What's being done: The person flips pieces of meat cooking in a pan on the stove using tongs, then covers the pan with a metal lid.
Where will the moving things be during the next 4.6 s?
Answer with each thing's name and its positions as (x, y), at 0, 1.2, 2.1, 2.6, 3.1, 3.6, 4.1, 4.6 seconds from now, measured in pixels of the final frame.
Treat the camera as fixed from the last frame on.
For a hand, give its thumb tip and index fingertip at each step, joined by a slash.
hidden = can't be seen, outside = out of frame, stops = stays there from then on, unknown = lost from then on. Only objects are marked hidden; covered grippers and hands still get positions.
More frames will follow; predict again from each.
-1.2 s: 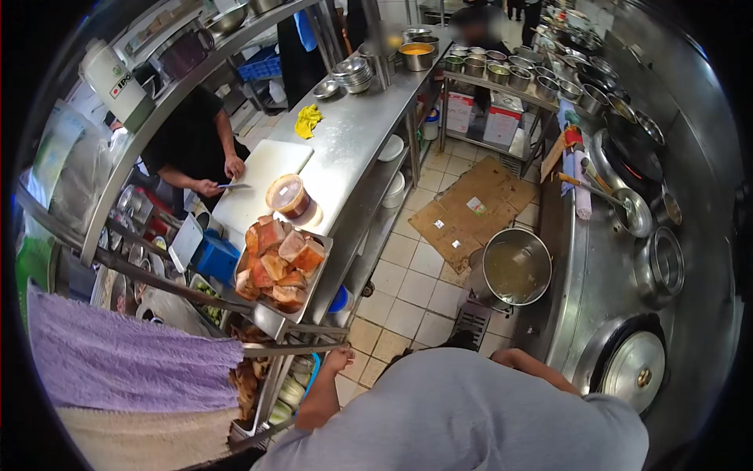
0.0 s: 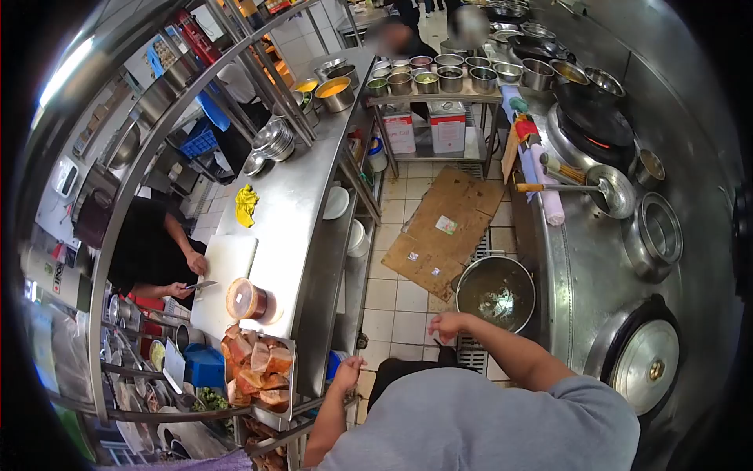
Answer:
left hand: (360, 358)/(363, 365) (267, 63)/(255, 63) (259, 62)/(260, 67) stops
right hand: (429, 329)/(431, 336) (443, 236)/(444, 239) (470, 207)/(467, 208) (469, 188)/(467, 191) (467, 211)/(468, 215) (478, 208)/(475, 210) (477, 211)/(473, 213) (484, 212)/(479, 213)

